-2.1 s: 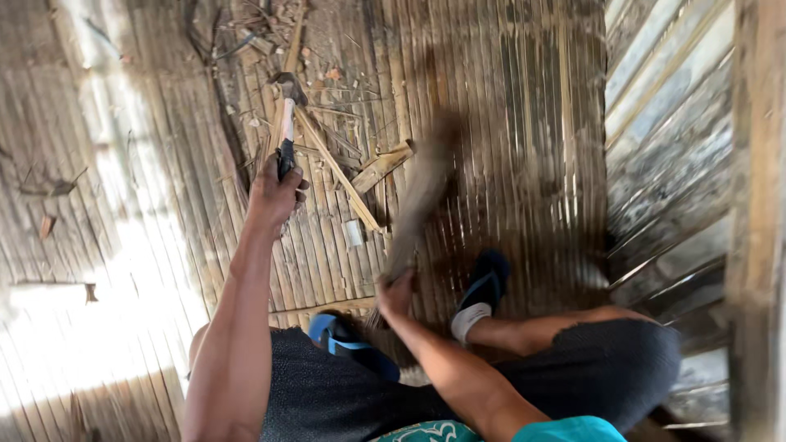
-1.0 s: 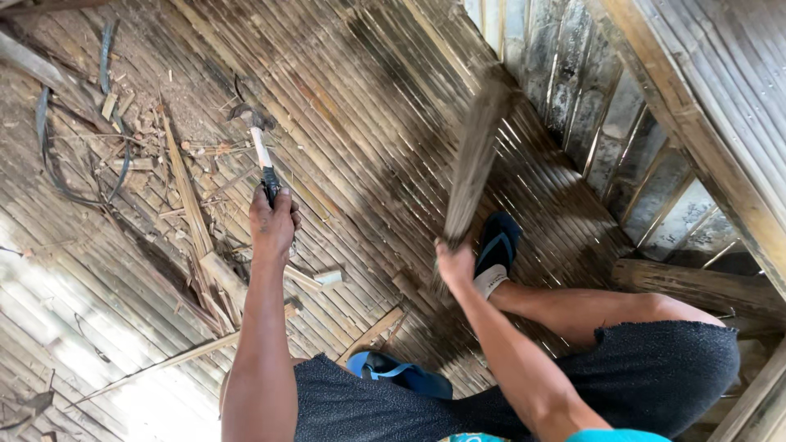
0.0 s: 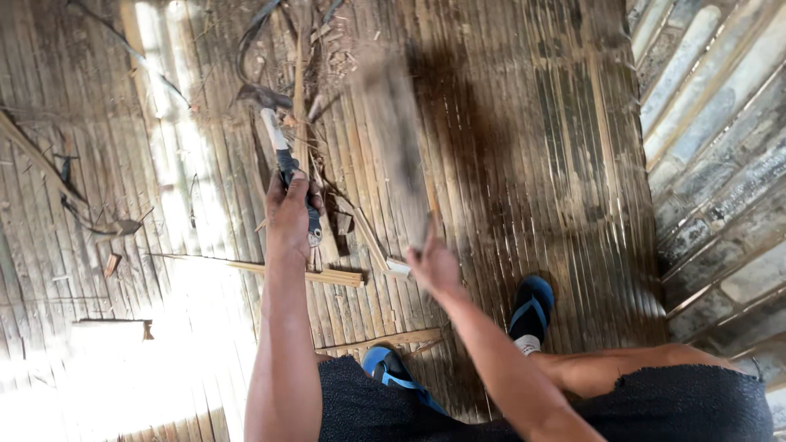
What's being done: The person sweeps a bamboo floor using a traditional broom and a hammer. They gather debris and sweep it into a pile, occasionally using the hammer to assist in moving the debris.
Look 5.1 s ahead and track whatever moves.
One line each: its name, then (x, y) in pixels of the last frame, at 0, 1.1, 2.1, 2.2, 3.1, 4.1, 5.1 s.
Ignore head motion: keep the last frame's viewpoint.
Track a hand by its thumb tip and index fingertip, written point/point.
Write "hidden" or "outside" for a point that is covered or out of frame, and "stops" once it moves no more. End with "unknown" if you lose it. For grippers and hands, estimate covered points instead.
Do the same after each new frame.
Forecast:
claw hammer: (284, 152) (264, 164) (271, 173) (264, 181) (255, 190) (271, 179) (242, 267)
stick broom: (400, 153) (411, 159) (427, 84) (467, 49) (464, 12) (353, 4) (284, 91)
grey bamboo slat: hidden outside outside outside (176, 43) (169, 35) (165, 85)
left hand: (302, 174)/(303, 176) (290, 182)/(293, 184) (293, 196)/(294, 188) (288, 203)/(288, 198) (284, 216)/(285, 217) (302, 208)/(304, 203) (281, 300)/(262, 284)
right hand: (408, 245)/(434, 214) (396, 235)/(424, 203) (422, 172)/(455, 137) (442, 120)/(482, 90) (433, 73)/(470, 44) (408, 67)/(396, 0) (303, 154)/(311, 107)

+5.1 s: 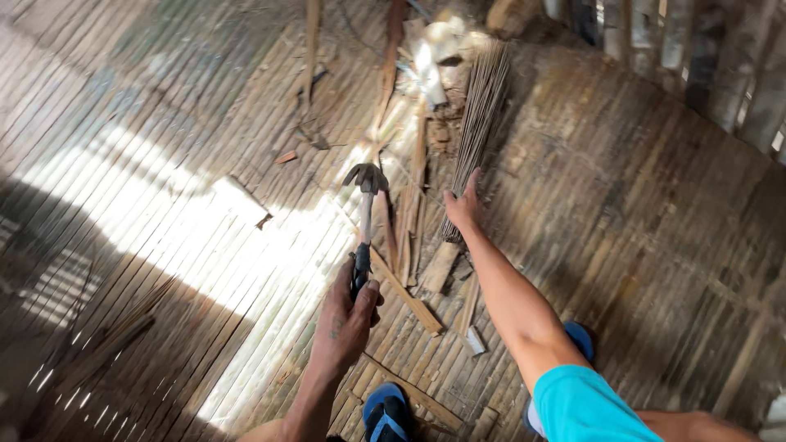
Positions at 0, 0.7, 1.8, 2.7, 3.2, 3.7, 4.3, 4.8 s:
claw hammer: (365, 233) (370, 211) (348, 202) (384, 193) (385, 182) (383, 172) (367, 180) (342, 185)
stick broom: (475, 135) (482, 178) (407, 178) (539, 219) (442, 206) (484, 203) (427, 201) (516, 200)
grey bamboo slat: (429, 74) (303, 52) hidden (291, 35) stops
left hand: (374, 284)/(362, 257) (382, 256)/(378, 236) (362, 241)/(363, 227) (391, 228)/(392, 217) (389, 216)/(390, 214) (390, 202)/(393, 200) (376, 204)/(378, 206) (357, 211)/(360, 207)
right hand: (446, 187)/(482, 160) (447, 262)/(486, 238) (397, 263)/(432, 229) (481, 275)/(525, 265) (425, 288)/(455, 248) (510, 297)/(468, 269) (390, 267)/(427, 240) (468, 236)/(515, 221)

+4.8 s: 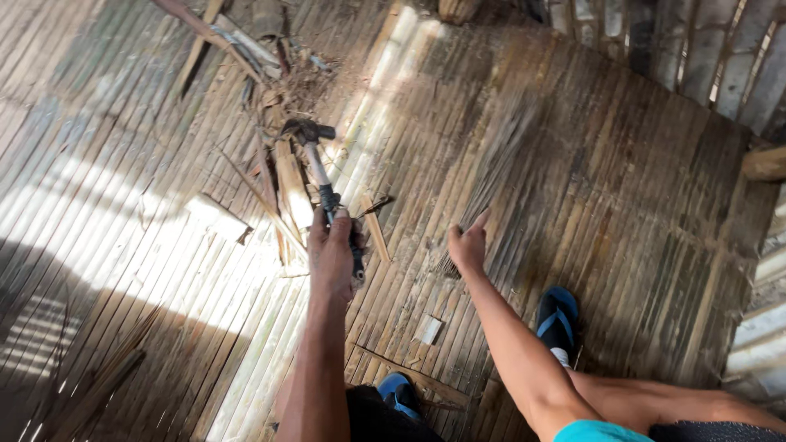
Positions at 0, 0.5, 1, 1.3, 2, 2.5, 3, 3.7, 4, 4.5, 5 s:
claw hammer: (324, 187) (323, 167) (231, 286) (219, 276) (144, 209) (3, 199) (8, 215) (28, 150) outside outside (4, 122)
stick broom: (491, 178) (371, 118) (516, 101) (465, 167) (210, 71) (104, 62) (6, 37) (182, 23) (248, 7) (117, 45) (27, 41)
left hand: (343, 210)/(345, 206) (345, 194)/(347, 192) (251, 302)/(243, 301) (234, 296)/(218, 289) (138, 244)/(131, 236) (13, 219)/(8, 223) (13, 226)/(24, 226) (35, 168)/(36, 167) (8, 131)/(2, 127) outside (13, 135)/(10, 130)
right hand: (451, 219)/(494, 198) (375, 196)/(402, 138) (505, 174)/(544, 132) (419, 205)/(465, 185) (208, 158)/(229, 109) (116, 156)/(132, 104) (14, 119)/(33, 62) (201, 139)/(221, 96) (238, 80)/(262, 36) (135, 147)/(157, 101) (59, 132)/(83, 85)

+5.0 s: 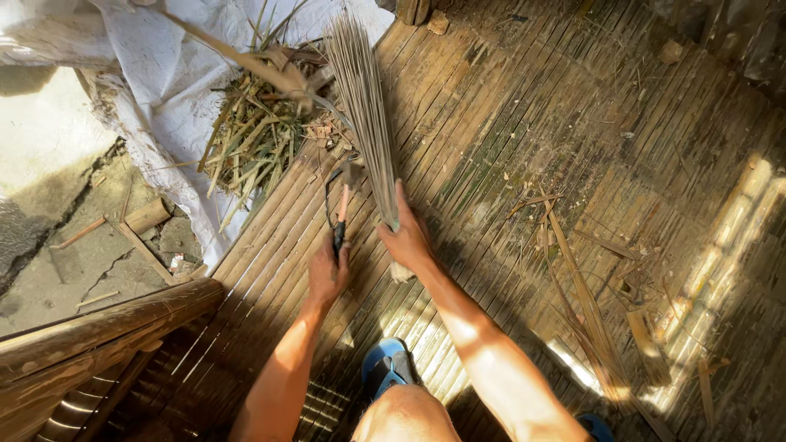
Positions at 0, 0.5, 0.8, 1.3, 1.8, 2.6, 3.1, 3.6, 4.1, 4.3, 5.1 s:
claw hammer: (341, 216) (325, 182) (292, 188) (405, 143) (472, 251) (532, 224) (521, 224) (403, 195) (363, 214) (400, 202) (459, 216)
stick broom: (370, 135) (501, 203) (459, 106) (510, 246) outside (598, 372) (509, 260) (411, 159) (330, 101) (401, 129) (414, 235)
small grey bamboo chip: hidden hidden hidden hidden outside (687, 315) (691, 234) stops
left hand: (352, 233)/(340, 222) (333, 194)/(319, 181) (306, 206)/(294, 200) (381, 167)/(381, 156) (446, 253)/(439, 248) (509, 243)/(504, 241) (499, 252)/(488, 252) (412, 213)/(415, 227) (372, 222)/(384, 229) (412, 212)/(420, 226) (472, 233)/(478, 253)
right hand: (379, 227)/(403, 180) (455, 286)/(498, 264) (437, 188)/(475, 152) (458, 324)/(493, 320) outside (521, 407)/(569, 425) (454, 332)/(498, 320) (388, 257)/(426, 224) (368, 188)/(371, 160) (421, 239)/(441, 199) (513, 263)/(501, 233)

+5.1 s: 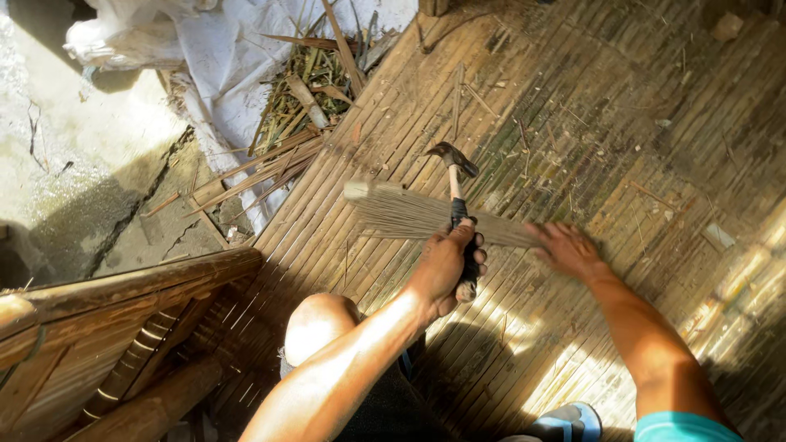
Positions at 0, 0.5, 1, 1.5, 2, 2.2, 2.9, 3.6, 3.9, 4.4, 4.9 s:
claw hammer: (458, 204) (478, 196) (466, 194) (459, 194) (499, 222) (492, 217) (482, 202) (495, 214) (469, 210) (454, 228) (468, 212)
stick broom: (436, 219) (462, 168) (390, 115) (686, 289) (592, 233) (520, 160) (369, 121) (355, 128) (424, 137) (707, 104) (548, 111)
small grey bamboo chip: (718, 236) (718, 236) (718, 236) (639, 182) (578, 140) (512, 97) (345, 82) (351, 75) stops
left hand: (469, 221)/(474, 240) (493, 216)/(499, 227) (480, 216)/(486, 233) (457, 212)/(461, 216) (496, 243)/(496, 251) (493, 242)/(493, 255) (487, 234)/(489, 243) (499, 247)/(499, 256) (471, 241)/(478, 243) (452, 254)/(463, 251) (475, 238)/(477, 242)
right hand: (532, 253)/(524, 221) (548, 188)/(537, 153) (458, 154)/(467, 145) (650, 348)/(627, 332) (529, 276)/(555, 274) (483, 242)/(491, 241) (354, 194)/(378, 176) (342, 206)/(373, 179) (397, 227)/(434, 199) (651, 165)/(714, 144) (537, 197)/(571, 153)

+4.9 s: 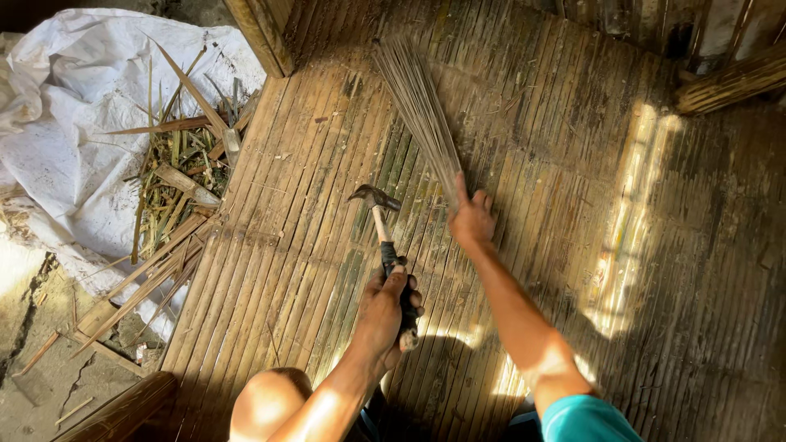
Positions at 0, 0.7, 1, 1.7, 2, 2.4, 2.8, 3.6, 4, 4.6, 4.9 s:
claw hammer: (387, 248) (381, 236) (362, 238) (389, 203) (473, 271) (488, 426) outside outside outside outside outside
stick broom: (427, 129) (349, 170) (266, 188) (371, 140) (349, 157) (365, 359) (433, 438) (402, 309) (401, 427) (353, 282) (372, 434)
left hand: (401, 271)/(406, 273) (403, 261)/(388, 248) (389, 251)/(394, 258) (412, 207)/(420, 215) (499, 279)/(514, 289) (516, 419)/(526, 414) outside outside outside outside outside
right hand: (447, 206)/(460, 160) (353, 265)/(346, 226) (280, 267)/(292, 230) (455, 168)/(450, 137) (446, 156)/(425, 126) (423, 297)/(388, 281) (473, 425)/(449, 407) (488, 305)/(471, 281) (474, 403)/(448, 382) (412, 300)/(410, 281) (434, 418)/(426, 402)

